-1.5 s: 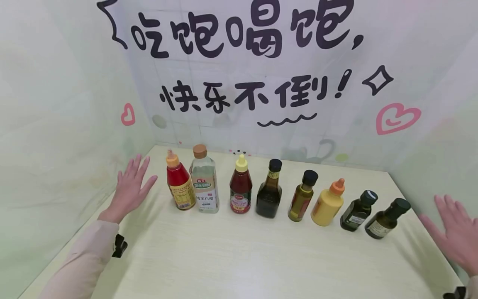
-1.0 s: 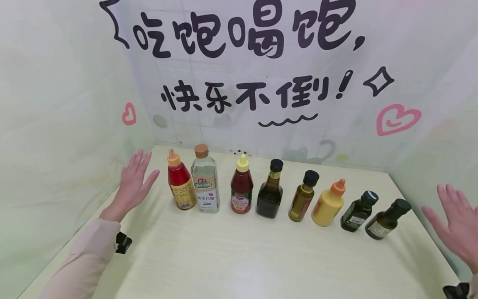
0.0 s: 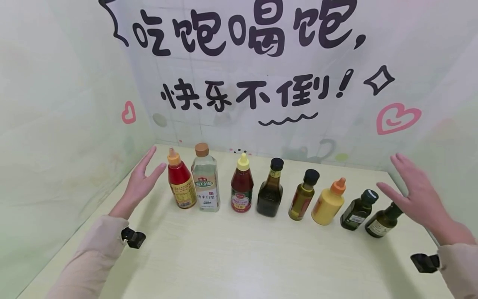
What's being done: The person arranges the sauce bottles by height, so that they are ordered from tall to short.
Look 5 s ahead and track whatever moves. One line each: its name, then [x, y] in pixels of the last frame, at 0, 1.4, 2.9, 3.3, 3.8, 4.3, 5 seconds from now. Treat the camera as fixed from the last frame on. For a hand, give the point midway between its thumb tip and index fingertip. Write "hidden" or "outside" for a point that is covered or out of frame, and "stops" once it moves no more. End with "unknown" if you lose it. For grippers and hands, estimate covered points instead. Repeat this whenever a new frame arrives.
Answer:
left hand: [158, 155] [175, 156] [182, 150] [183, 152] [181, 155] stops
right hand: [389, 171] [295, 156] [211, 148] [201, 143] [198, 147] stops

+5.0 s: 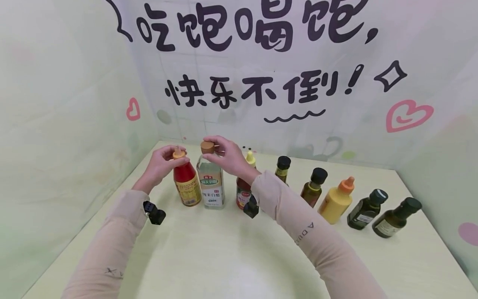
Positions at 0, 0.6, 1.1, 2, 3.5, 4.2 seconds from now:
clear white vinegar bottle with brown cap: [211, 177] [211, 177] [210, 177] [209, 163] [204, 152] [202, 153]
right hand: [204, 147] [204, 147] [203, 148] [203, 133] [197, 122] [195, 124]

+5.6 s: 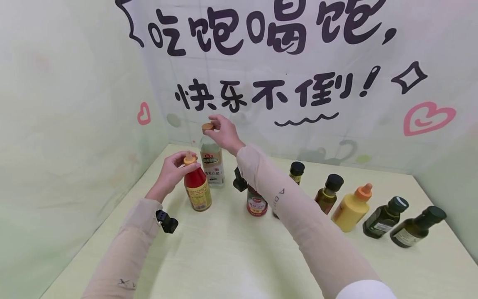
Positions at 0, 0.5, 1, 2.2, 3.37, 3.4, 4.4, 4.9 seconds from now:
right hand: [207, 123] [211, 118] [234, 123] [291, 149] [293, 168] stops

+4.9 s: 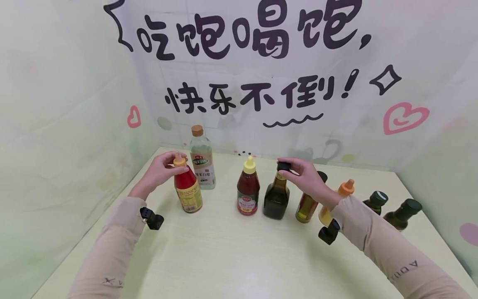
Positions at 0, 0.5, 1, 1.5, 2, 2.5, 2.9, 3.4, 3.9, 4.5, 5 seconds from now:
red chili sauce bottle with orange cap: [187, 186] [186, 187] [188, 187] [198, 188] [210, 181] [220, 178] [225, 173] [226, 170] stops
left hand: [187, 162] [187, 164] [186, 164] [197, 164] [211, 159] [225, 155] [231, 151] [234, 146] [234, 145] stops

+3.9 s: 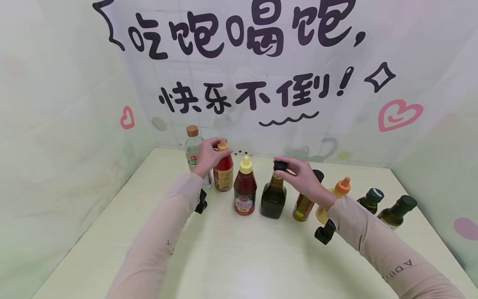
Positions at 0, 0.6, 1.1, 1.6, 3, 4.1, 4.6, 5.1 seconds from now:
left hand: [230, 145] [230, 143] [229, 141] [227, 139] [228, 141] [224, 140] [225, 145] [243, 158]

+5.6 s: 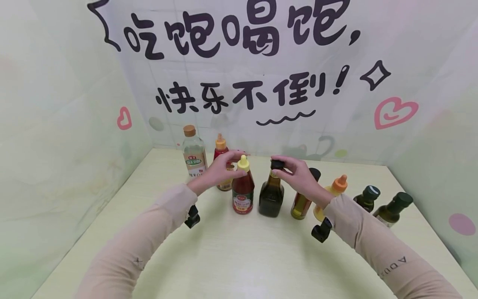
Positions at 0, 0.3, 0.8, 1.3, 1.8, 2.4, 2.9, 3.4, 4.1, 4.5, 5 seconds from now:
ketchup bottle with yellow cap: [242, 188] [242, 187] [242, 188] [242, 188] [242, 188] [243, 184] [245, 175] [248, 171] stops
left hand: [248, 163] [250, 166] [250, 167] [250, 166] [249, 167] [249, 161] [253, 152] [254, 148] stops

